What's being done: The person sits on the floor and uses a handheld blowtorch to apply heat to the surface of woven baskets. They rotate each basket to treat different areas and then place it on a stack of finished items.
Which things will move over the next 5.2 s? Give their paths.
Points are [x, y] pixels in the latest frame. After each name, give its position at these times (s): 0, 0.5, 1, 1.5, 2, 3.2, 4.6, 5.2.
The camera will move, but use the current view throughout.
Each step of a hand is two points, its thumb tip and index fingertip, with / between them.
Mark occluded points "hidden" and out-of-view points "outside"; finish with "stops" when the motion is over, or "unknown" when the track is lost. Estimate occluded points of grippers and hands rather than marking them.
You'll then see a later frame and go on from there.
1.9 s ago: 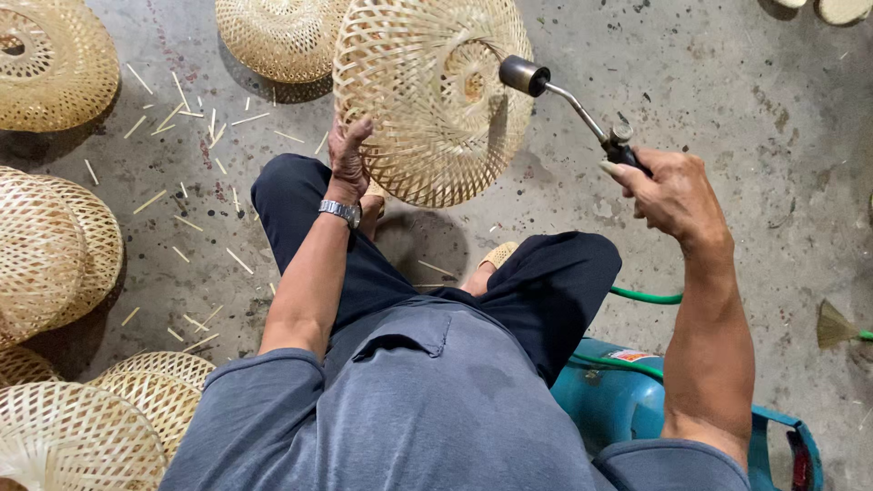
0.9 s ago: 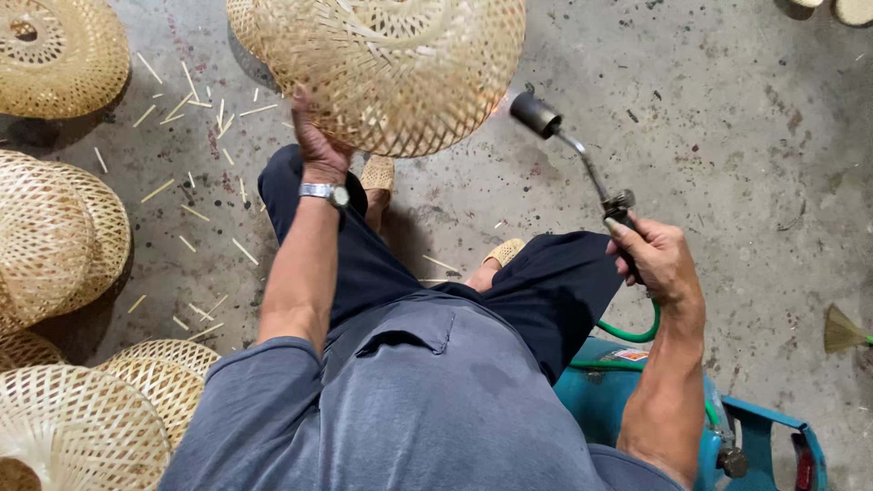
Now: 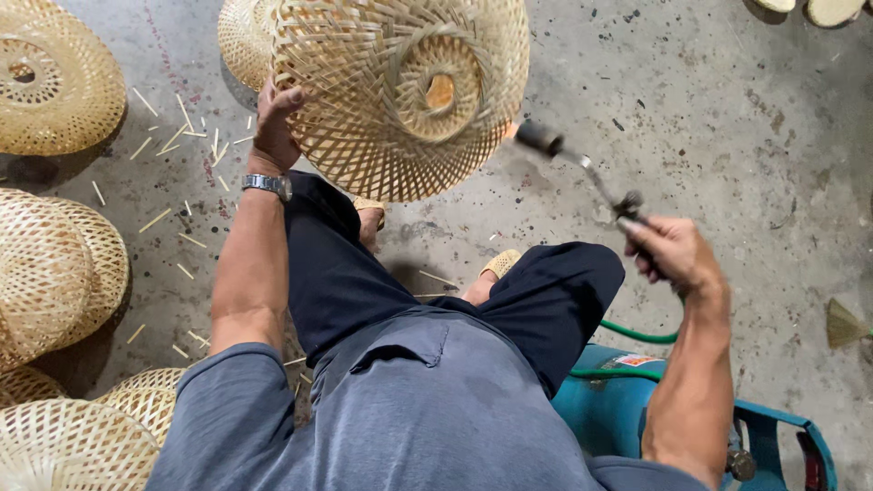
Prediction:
round woven bamboo basket: [401, 82] [452, 113] [427, 87] [525, 134] [515, 176] [396, 76] [349, 8] [380, 52]
handheld gas blowtorch with green hose: [597, 181] [554, 128] [604, 178] [602, 149] [600, 121] [554, 177] [538, 186] [555, 184]
left hand: [296, 94]/[299, 59] [381, 120]/[375, 87] [341, 124]/[352, 111] [372, 154]/[403, 141] [460, 181]/[487, 171] [319, 53]/[321, 48] [304, 28]/[320, 5] [327, 7]/outside
right hand: [628, 226]/[628, 247] [609, 183]/[599, 182] [636, 229]/[638, 246] [644, 155]/[629, 158] [602, 167]/[589, 187] [583, 237]/[580, 248] [565, 251]/[561, 248] [576, 248]/[563, 237]

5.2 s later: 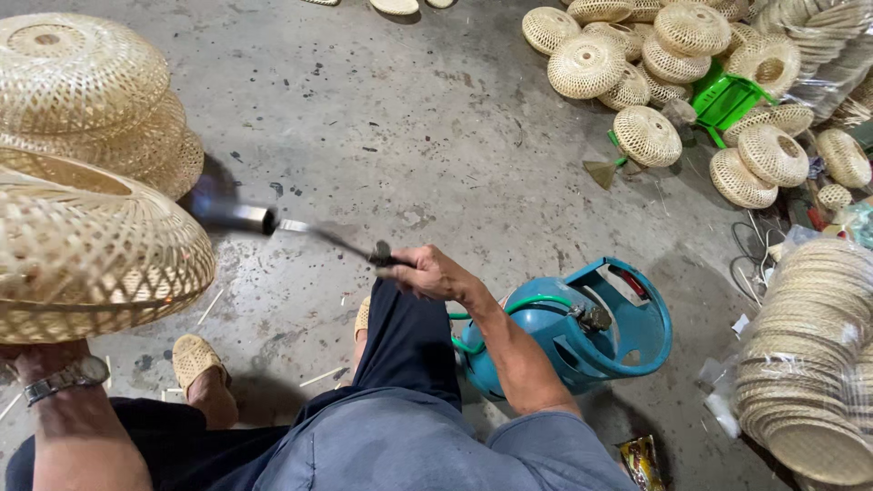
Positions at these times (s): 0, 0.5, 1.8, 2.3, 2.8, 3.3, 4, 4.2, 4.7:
round woven bamboo basket: [89, 248] [8, 220] [110, 251] [78, 222] [32, 228] [57, 222] [69, 237] [73, 253] [77, 241]
handheld gas blowtorch with green hose: [331, 239] [328, 247] [326, 246] [327, 229] [330, 245] [324, 231] [370, 171] [358, 180] [378, 188]
left hand: outside outside/[8, 245] outside outside outside outside outside outside/[21, 243] outside/[37, 237]
right hand: [388, 271]/[375, 269] [383, 271]/[378, 267] [384, 263]/[397, 273] [385, 261]/[388, 270] [385, 266]/[392, 276] [384, 262]/[398, 277] [408, 222]/[415, 243] [402, 230]/[410, 247] [421, 236]/[425, 249]

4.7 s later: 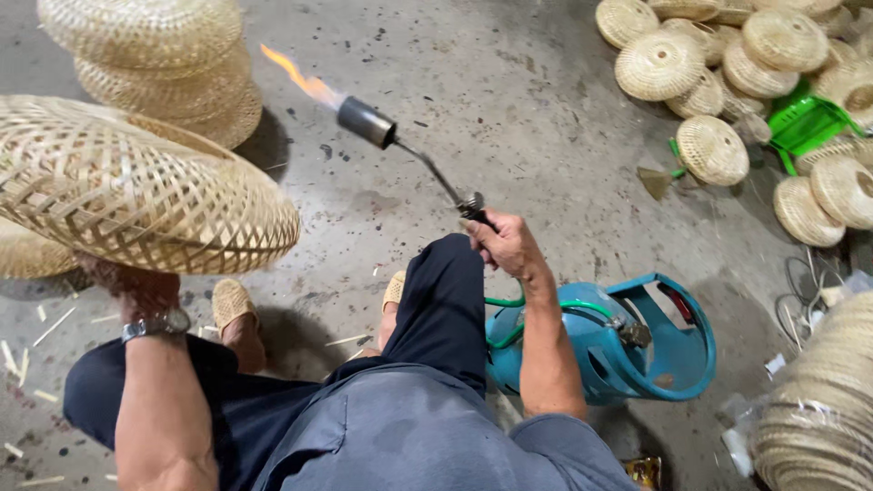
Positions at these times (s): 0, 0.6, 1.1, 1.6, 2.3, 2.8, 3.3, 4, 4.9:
round woven bamboo basket: [136, 184] [64, 186] [123, 184] [147, 186] [138, 161] [161, 191] [179, 191] [136, 165] [134, 184]
handheld gas blowtorch with green hose: [431, 166] [436, 119] [378, 171] [373, 190] [375, 200] [377, 198] [375, 221] [379, 205] [389, 196]
left hand: [51, 228]/[100, 176] [32, 244]/[80, 192] [57, 229]/[100, 184] [60, 229]/[103, 184] [18, 209]/[75, 158] [22, 228]/[74, 175] [33, 206]/[85, 175] [21, 222]/[66, 173] [46, 233]/[75, 196]
right hand: [469, 222]/[470, 235] [475, 184]/[478, 188] [440, 215]/[438, 219] [443, 226]/[435, 227] [438, 233]/[426, 236] [440, 231]/[433, 238] [437, 251]/[445, 259] [434, 242]/[426, 246] [449, 230]/[451, 237]

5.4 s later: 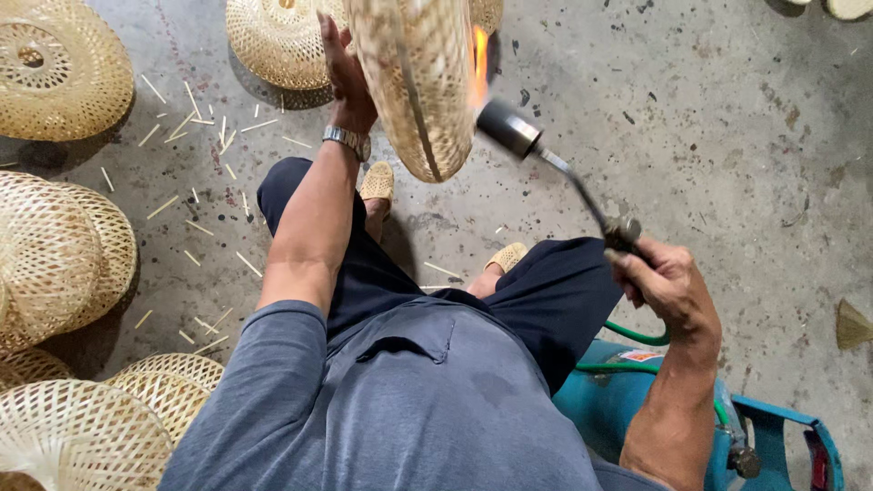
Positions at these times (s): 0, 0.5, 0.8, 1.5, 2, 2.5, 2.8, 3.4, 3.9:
round woven bamboo basket: [413, 71] [429, 78] [435, 79] [440, 119] [413, 111] [392, 92] [420, 106] [389, 89] [426, 120]
handheld gas blowtorch with green hose: [580, 188] [588, 168] [597, 162] [667, 131] [657, 134] [613, 197] [612, 132] [602, 206] [671, 130]
left hand: [322, 30]/[319, 10] [327, 31]/[374, 27] [359, 36]/[384, 32] [394, 108]/[423, 107] [385, 122]/[413, 118] [373, 108]/[401, 100] [388, 106]/[416, 100] [367, 101]/[396, 91] [375, 114]/[407, 106]
right hand: [617, 257]/[611, 260] [617, 248]/[614, 261] [628, 239]/[625, 253] [697, 196]/[693, 218] [688, 206]/[686, 230] [657, 258]/[654, 276] [650, 204]/[649, 218] [652, 262]/[655, 281] [707, 177]/[702, 195]

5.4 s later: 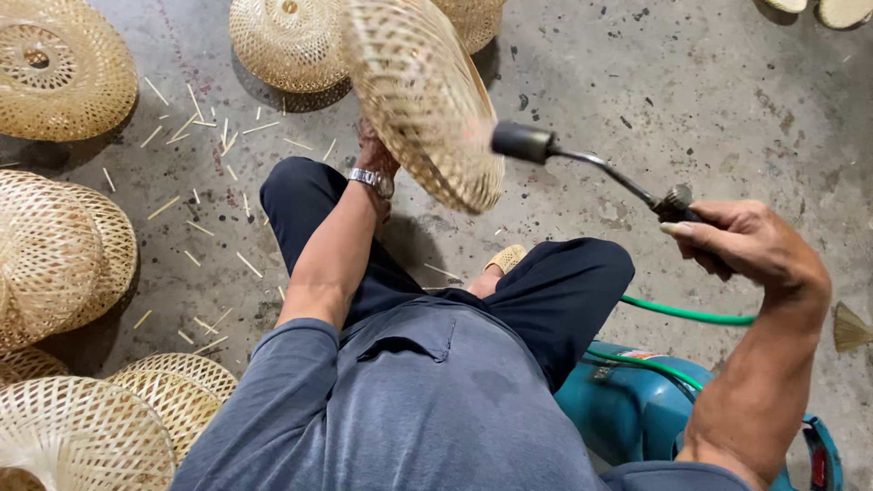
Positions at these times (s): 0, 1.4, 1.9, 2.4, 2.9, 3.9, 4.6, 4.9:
round woven bamboo basket: [423, 95] [434, 93] [418, 118] [401, 63] [409, 58] [451, 72] [419, 68] [402, 53]
handheld gas blowtorch with green hose: [617, 175] [613, 208] [679, 133] [609, 207] [617, 173] [576, 114] [589, 177] [568, 201]
left hand: [368, 94]/[396, 91] [389, 94]/[418, 95] [381, 115]/[408, 113] [344, 71]/[362, 55] [379, 60]/[339, 24] [461, 147]/[471, 129] [437, 63]/[362, 41] [368, 51]/[366, 63]
right hand: [677, 228]/[685, 245] [671, 252]/[672, 271] [717, 188]/[704, 192] [645, 253]/[644, 270] [659, 233]/[653, 247] [607, 172]/[604, 166] [609, 243]/[607, 258] [597, 255]/[594, 274]

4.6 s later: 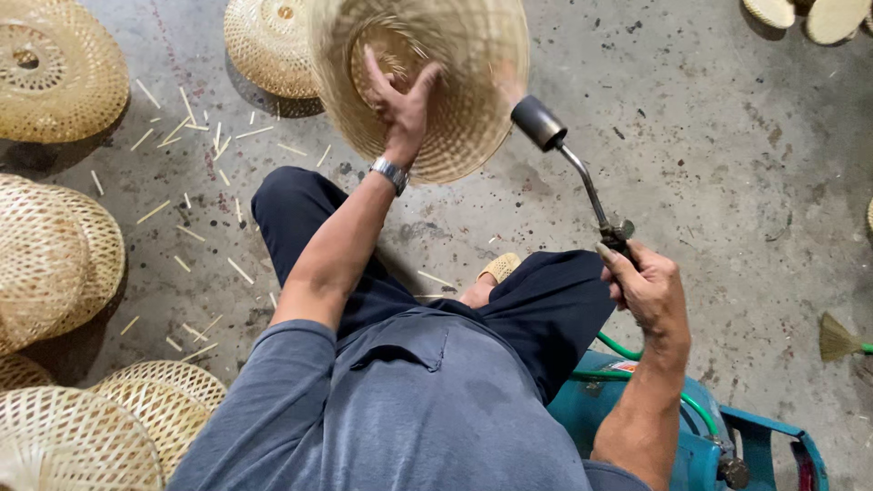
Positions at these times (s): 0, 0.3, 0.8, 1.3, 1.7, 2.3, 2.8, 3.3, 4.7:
round woven bamboo basket: [420, 71] [403, 54] [417, 107] [433, 107] [376, 61] [147, 182] [195, 298] [186, 275] [186, 275]
handheld gas blowtorch with green hose: [588, 184] [566, 207] [635, 207] [672, 146] [600, 178] [612, 95] [621, 118] [710, 129] [665, 124]
left hand: [438, 66]/[364, 42] [370, 52]/[367, 63] [374, 91]/[400, 71] [460, 137]/[445, 73] [407, 50]/[343, 11] [224, 145]/[109, 144] [278, 283]/[237, 273] [290, 301]/[256, 295] outside/[392, 8]
right hand: [606, 251]/[604, 265] [594, 262]/[591, 280] [664, 253]/[641, 255] [707, 197]/[691, 203] [644, 230]/[649, 254] [612, 160]/[621, 170] [621, 177]/[635, 190] [683, 198]/[683, 220] [633, 173]/[630, 188]

